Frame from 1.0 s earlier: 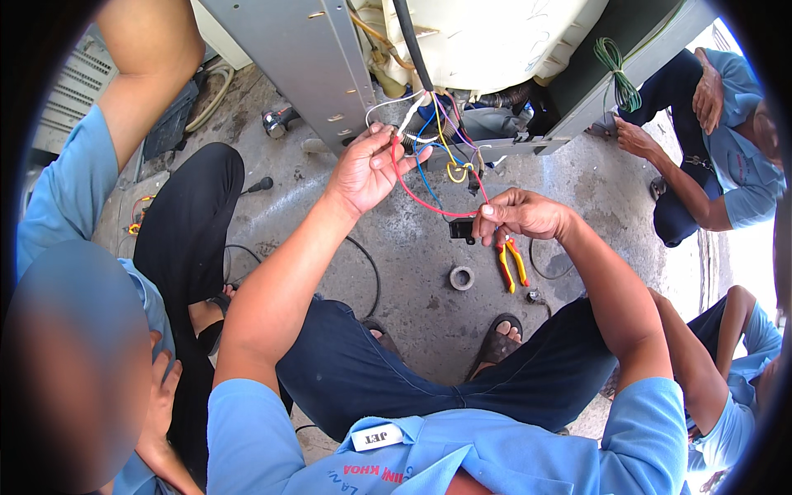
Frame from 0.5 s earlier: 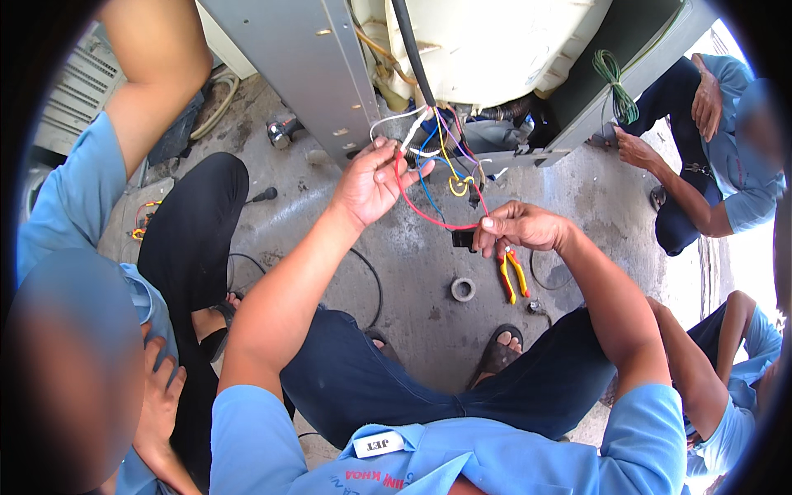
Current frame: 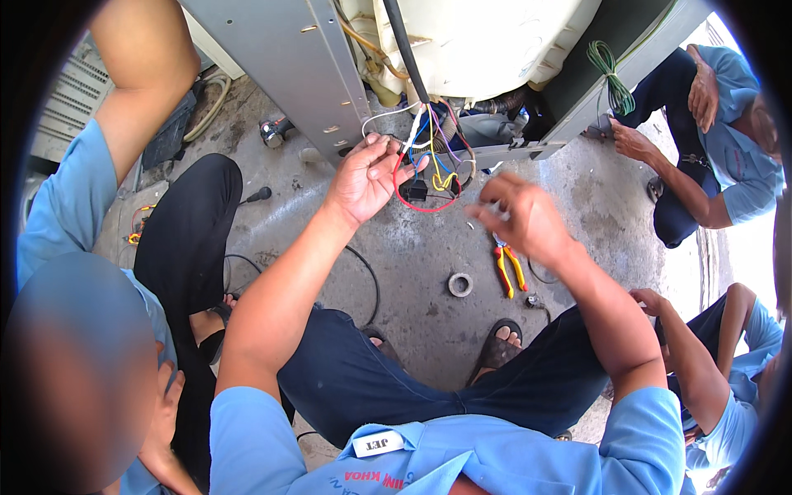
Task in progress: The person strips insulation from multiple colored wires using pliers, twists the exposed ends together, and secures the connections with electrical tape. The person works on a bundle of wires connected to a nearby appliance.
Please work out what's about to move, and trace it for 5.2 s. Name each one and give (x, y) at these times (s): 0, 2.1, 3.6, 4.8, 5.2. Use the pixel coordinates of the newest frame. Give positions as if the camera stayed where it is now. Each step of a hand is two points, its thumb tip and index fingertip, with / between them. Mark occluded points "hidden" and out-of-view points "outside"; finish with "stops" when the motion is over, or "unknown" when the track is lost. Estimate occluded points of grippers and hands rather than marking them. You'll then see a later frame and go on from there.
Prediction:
right hand: (466, 227)/(477, 207) (409, 227)/(410, 209) (475, 185)/(486, 162) (435, 187)/(436, 174) (440, 182)/(445, 173)

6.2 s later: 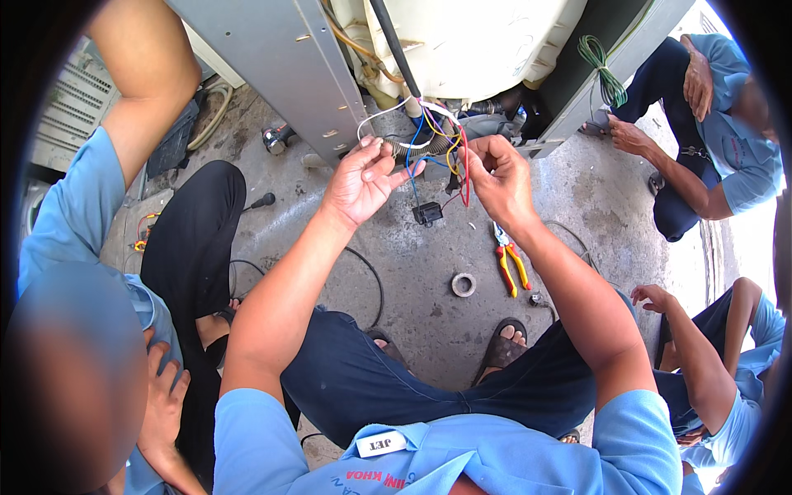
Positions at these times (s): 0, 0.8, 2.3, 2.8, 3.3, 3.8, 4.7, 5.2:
bundle of colored wires: (436, 148) (426, 165) (413, 154) (426, 159) (447, 157) (442, 156) stops

